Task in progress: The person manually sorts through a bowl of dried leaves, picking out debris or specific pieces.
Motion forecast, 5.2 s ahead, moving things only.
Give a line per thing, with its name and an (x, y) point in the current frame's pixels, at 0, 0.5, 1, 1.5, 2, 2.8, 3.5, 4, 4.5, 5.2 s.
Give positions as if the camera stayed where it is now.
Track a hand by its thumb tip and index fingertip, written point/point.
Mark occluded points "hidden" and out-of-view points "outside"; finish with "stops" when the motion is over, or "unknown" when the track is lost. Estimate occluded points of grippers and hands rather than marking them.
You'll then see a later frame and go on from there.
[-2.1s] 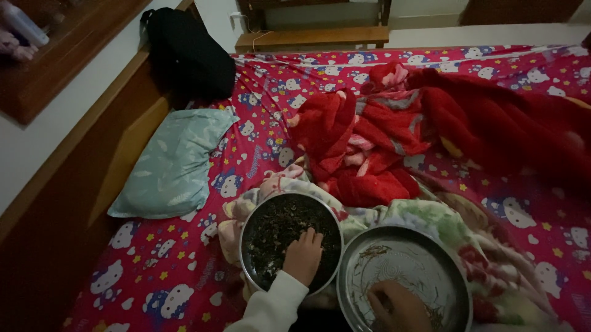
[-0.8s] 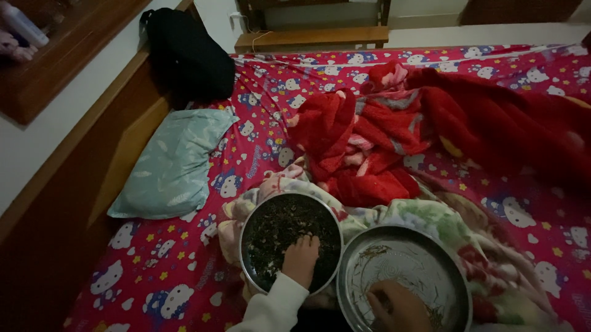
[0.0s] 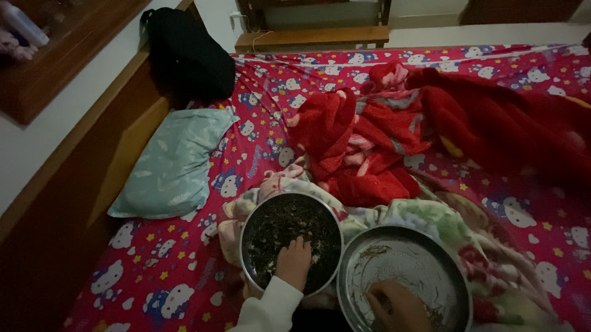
left hand: (300, 259)/(302, 250) (298, 262)/(303, 251) (300, 260)/(303, 253) (297, 263)/(303, 247) (298, 261)/(299, 256) (293, 260)/(294, 255) (297, 260)/(292, 258) (286, 265)/(287, 265) (295, 262)/(295, 261) (294, 265)/(293, 265)

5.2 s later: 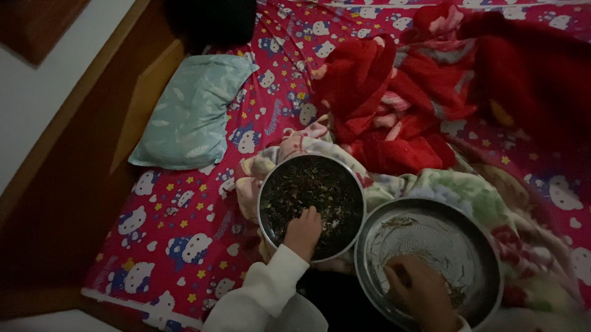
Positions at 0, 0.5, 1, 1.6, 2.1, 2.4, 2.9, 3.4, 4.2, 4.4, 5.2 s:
left hand: (311, 224)/(310, 224) (312, 224)/(309, 226) (316, 225)/(312, 228) (314, 224)/(319, 216) (313, 226)/(316, 223) (317, 227)/(320, 223) (320, 228)/(321, 225) (373, 267)/(370, 266) (385, 273)/(377, 268) (377, 265)/(376, 259) (313, 195)/(306, 189)

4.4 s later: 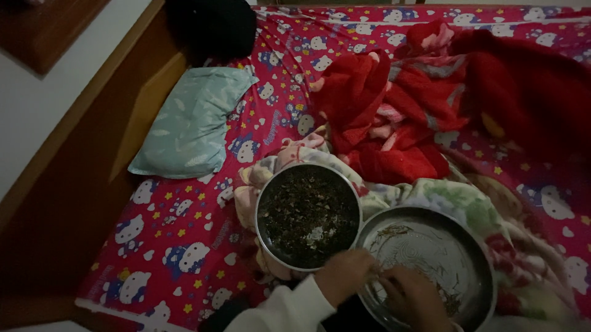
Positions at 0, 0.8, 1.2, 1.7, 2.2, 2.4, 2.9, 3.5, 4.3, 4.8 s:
left hand: (375, 274)/(374, 268) (311, 204)/(304, 199) (308, 201)/(304, 200) (311, 199)/(306, 198) (313, 205)/(308, 198) (309, 203)/(306, 198) (311, 205)/(301, 201) (317, 235)/(310, 220) (319, 236)/(314, 226) (313, 232)/(312, 229)

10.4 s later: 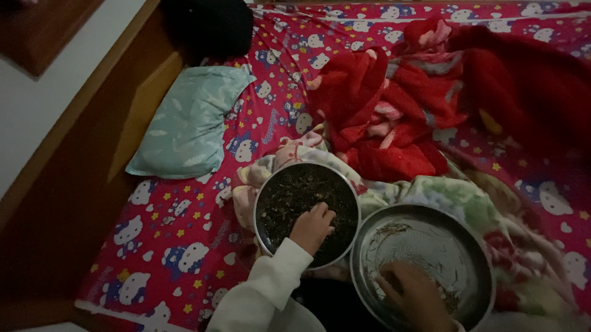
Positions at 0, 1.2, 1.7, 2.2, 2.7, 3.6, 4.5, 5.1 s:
dark dried leaves: (303, 208) (304, 216) (303, 214) (308, 222) stops
left hand: (332, 230)/(330, 216) (328, 212)/(323, 196) (323, 240)/(326, 231) (306, 207)/(302, 200) (308, 202)/(309, 194) (310, 200)/(308, 196) (317, 194)/(316, 192) (317, 193)/(321, 188)

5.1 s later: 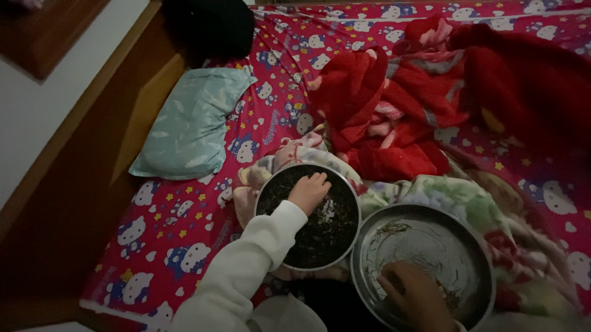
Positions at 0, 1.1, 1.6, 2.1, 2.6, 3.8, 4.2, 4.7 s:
left hand: (318, 192)/(322, 187) (318, 193)/(320, 189) (316, 198)/(317, 194) (358, 261)/(360, 262) (379, 275)/(385, 268) (300, 197)/(302, 191) (307, 190)/(305, 188) (298, 203)/(294, 190)

